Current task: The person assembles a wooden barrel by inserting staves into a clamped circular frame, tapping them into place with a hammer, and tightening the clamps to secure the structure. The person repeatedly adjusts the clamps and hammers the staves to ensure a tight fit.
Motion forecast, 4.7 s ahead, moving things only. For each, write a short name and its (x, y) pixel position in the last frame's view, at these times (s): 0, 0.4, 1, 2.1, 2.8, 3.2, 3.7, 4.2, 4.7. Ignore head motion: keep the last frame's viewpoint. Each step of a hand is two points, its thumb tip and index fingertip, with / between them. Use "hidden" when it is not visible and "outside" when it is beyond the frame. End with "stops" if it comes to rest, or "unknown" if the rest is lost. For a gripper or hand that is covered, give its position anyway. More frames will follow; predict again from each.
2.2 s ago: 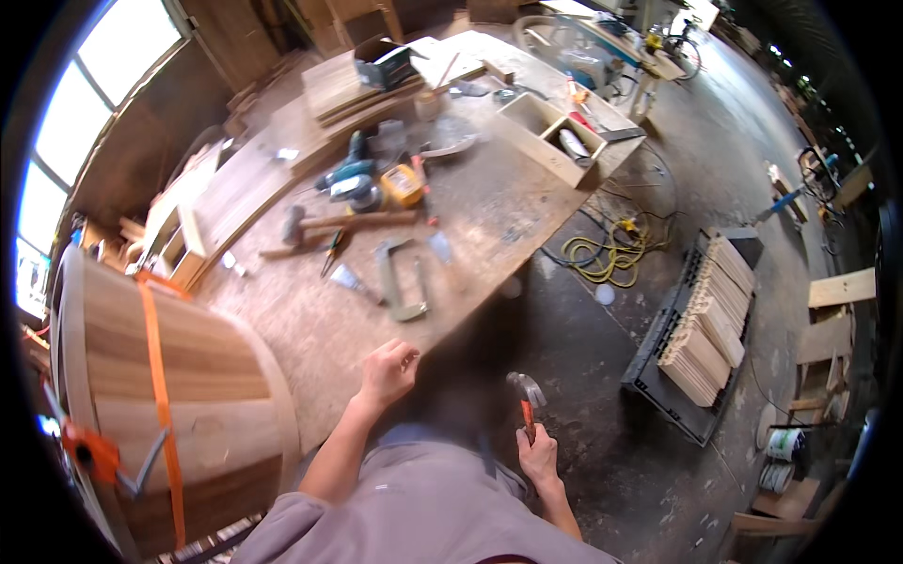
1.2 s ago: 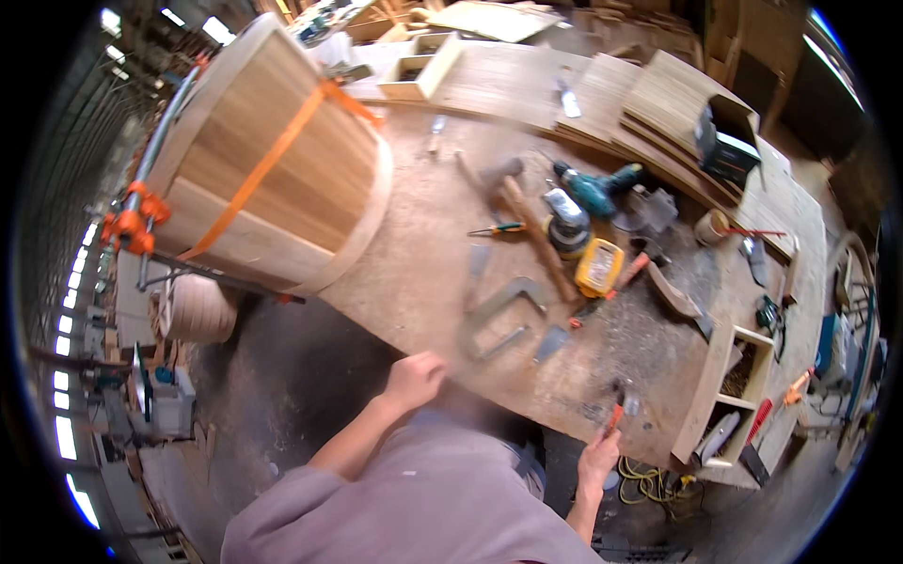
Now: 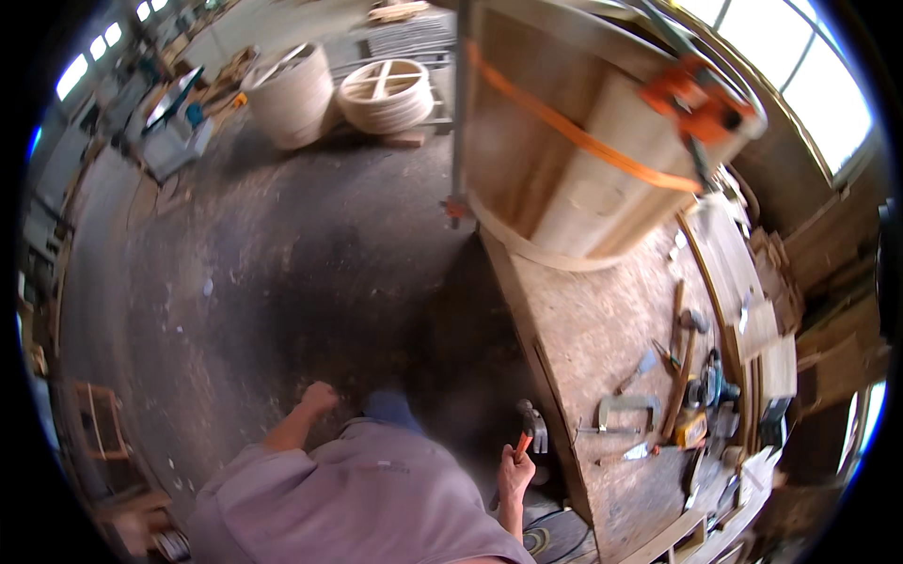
claw hammer with orange and black handle: (525, 441) (450, 351) (404, 204) (474, 140) (465, 151) (470, 110) (489, 65) (522, 50) (553, 61)
left hand: (334, 403)/(336, 403) (300, 398)/(302, 400) (292, 271)/(294, 271) (376, 113)/(376, 115) (370, 110)/(369, 111) (411, 88)/(409, 91) (412, 74)/(411, 76) (463, 60)/(462, 62) (565, 29)/(566, 29)
right hand: (508, 446)/(507, 462) (433, 360)/(435, 376) (392, 209)/(390, 219) (467, 139)/(458, 146) (457, 149)/(447, 155) (458, 111)/(453, 112) (482, 64)/(477, 65) (520, 48)/(520, 51) (547, 57)/(547, 60)

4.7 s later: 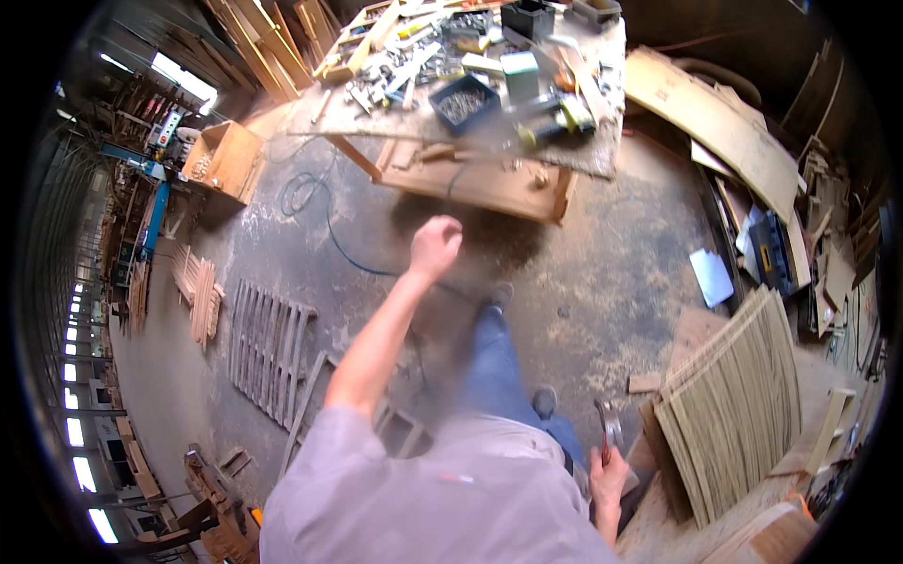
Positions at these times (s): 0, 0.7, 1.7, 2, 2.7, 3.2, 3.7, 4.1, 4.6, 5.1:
claw hammer with orange and black handle: (608, 444) (566, 399) (544, 396) (522, 460) outside outside outside outside outside hidden
tapered wooden wedge: (483, 65) (483, 65) (541, 160) (618, 331) outside outside outside hidden hidden hidden
left hand: (458, 235)/(458, 228) (491, 82)/(496, 74) (557, 120)/(563, 145) (642, 335)/(618, 347) outside outside outside unknown
right hand: (595, 450)/(602, 460) (545, 396)/(568, 398) (531, 391)/(529, 399) (508, 458)/(499, 461) outside outside outside outside outside unknown

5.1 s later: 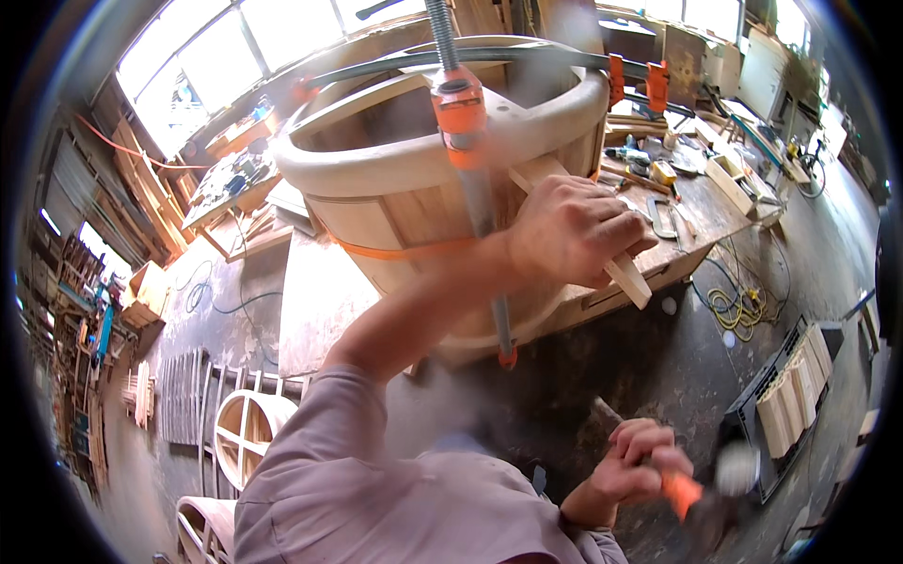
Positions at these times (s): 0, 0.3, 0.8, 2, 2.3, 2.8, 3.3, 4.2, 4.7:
claw hammer with orange and black handle: (677, 489) (658, 448) (677, 403) (713, 343) (724, 342) (746, 355) (670, 440) (612, 473) (558, 548)
tapered wooden wedge: (581, 233) (588, 237) (619, 234) (619, 210) (639, 171) (621, 205) (550, 256) (523, 321) (524, 276)
left hand: (640, 250)/(618, 237) (631, 251)/(630, 232) (663, 245)/(678, 220) (672, 195)/(680, 187) (680, 171)/(687, 163) (669, 206)/(680, 191) (599, 247)/(606, 239) (567, 351)/(570, 346) (522, 301)/(527, 267)
right hand: (648, 493)/(657, 450) (626, 427)/(623, 417) (655, 408)/(645, 393) (698, 353)/(678, 348) (714, 354)/(695, 349) (730, 360)/(705, 350) (640, 435)/(633, 411) (587, 452)/(590, 448) (536, 521)/(549, 499)

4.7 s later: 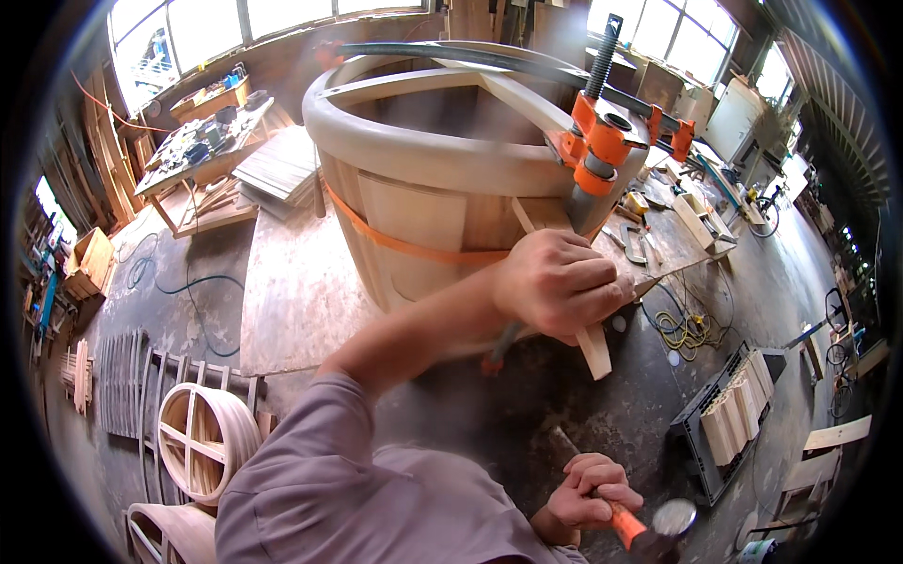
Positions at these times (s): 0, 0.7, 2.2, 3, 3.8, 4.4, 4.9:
claw hammer with orange and black handle: (625, 523) (597, 447) (626, 384) (592, 383) (644, 377) (644, 342) (643, 355)
tapered wooden wedge: (567, 289) (569, 285) (561, 278) (571, 266) (571, 266) (611, 291) (600, 285)
left hand: (604, 313)/(618, 284) (608, 302)/(627, 280) (599, 271)/(606, 251) (542, 231)/(543, 197) (573, 279)/(566, 261) (617, 297)/(611, 296) (582, 278)/(608, 259)
right hand: (604, 505)/(604, 486) (569, 438)/(569, 442) (623, 391)/(621, 379) (595, 398)/(592, 392) (644, 389)/(640, 387) (643, 359)/(641, 354) unknown

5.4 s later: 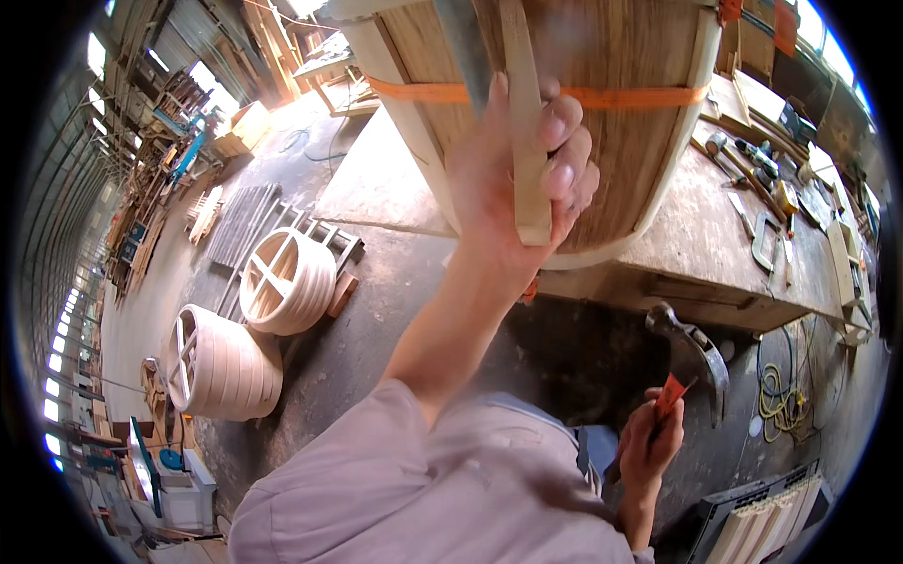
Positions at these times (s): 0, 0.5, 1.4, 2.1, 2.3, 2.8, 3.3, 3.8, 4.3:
claw hammer with orange and black handle: (670, 393) (579, 413) (581, 330) (614, 376) (596, 338) (618, 385) (618, 347) (638, 370) (672, 364)
tapered wooden wedge: (526, 124) (513, 115) (531, 100) (546, 125) (553, 115) (541, 123) (578, 130) (605, 130) (652, 134)
left hand: (491, 83)/(562, 79) (485, 52)/(523, 82) (463, 36)/(518, 57) (507, 62)/(570, 85) (507, 47)/(558, 85) (508, 75)/(577, 83) (538, 51)/(590, 89) (565, 69)/(647, 83) (608, 73)/(684, 84)
right hand: (646, 407)/(646, 398) (569, 380)/(599, 377) (583, 309)/(605, 311) (594, 350)/(621, 352) (598, 319)/(618, 325) (602, 354)/(623, 359) (604, 323)/(630, 329) (618, 342)/(642, 347) (641, 341)/(662, 341)

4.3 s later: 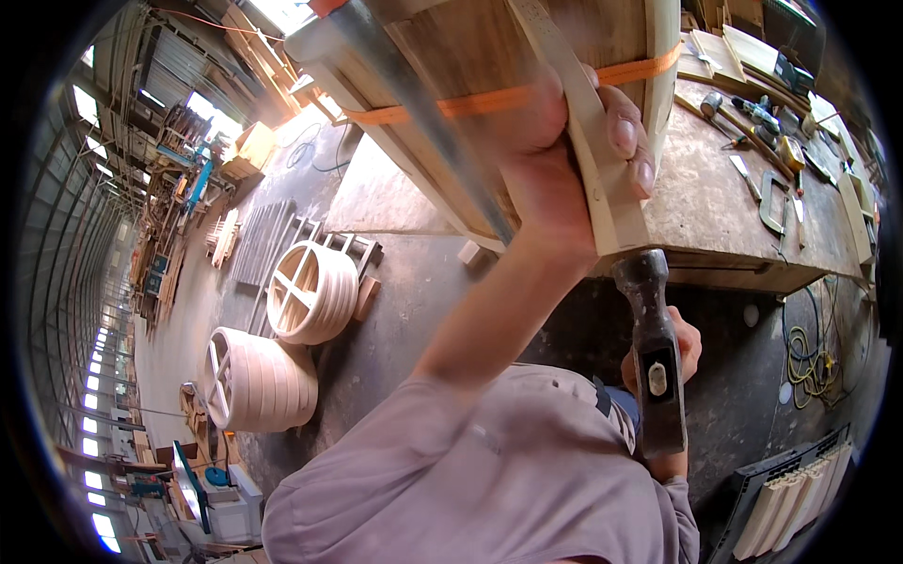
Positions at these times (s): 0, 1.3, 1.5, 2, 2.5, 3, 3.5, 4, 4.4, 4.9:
claw hammer with orange and black handle: (659, 352) (692, 385) (694, 341) (716, 325) (712, 331) (729, 296) (693, 352) (722, 342) (757, 260) (759, 213)
tapered wooden wedge: (588, 130) (632, 115) (632, 112) (650, 104) (654, 101) (673, 93) (631, 280) (676, 244) (694, 201) (694, 193)
left hand: (530, 75)/(608, 70) (582, 44)/(666, 67) (573, 40)/(656, 66) (598, 37)/(682, 53) (618, 49)/(694, 71) (620, 34)/(699, 54) (635, 270)/(627, 279) (684, 253)/(673, 242) (704, 232)/(687, 208) (412, 64)/(287, 45)
right hand: (626, 330)/(647, 330) (655, 343)/(668, 336) (646, 312)/(665, 306) (688, 306)/(680, 318) (672, 312)/(673, 315) (695, 290)/(692, 303) (683, 351)/(672, 357) (704, 346)/(706, 339) (756, 276)/(764, 267) (801, 139)/(775, 89)

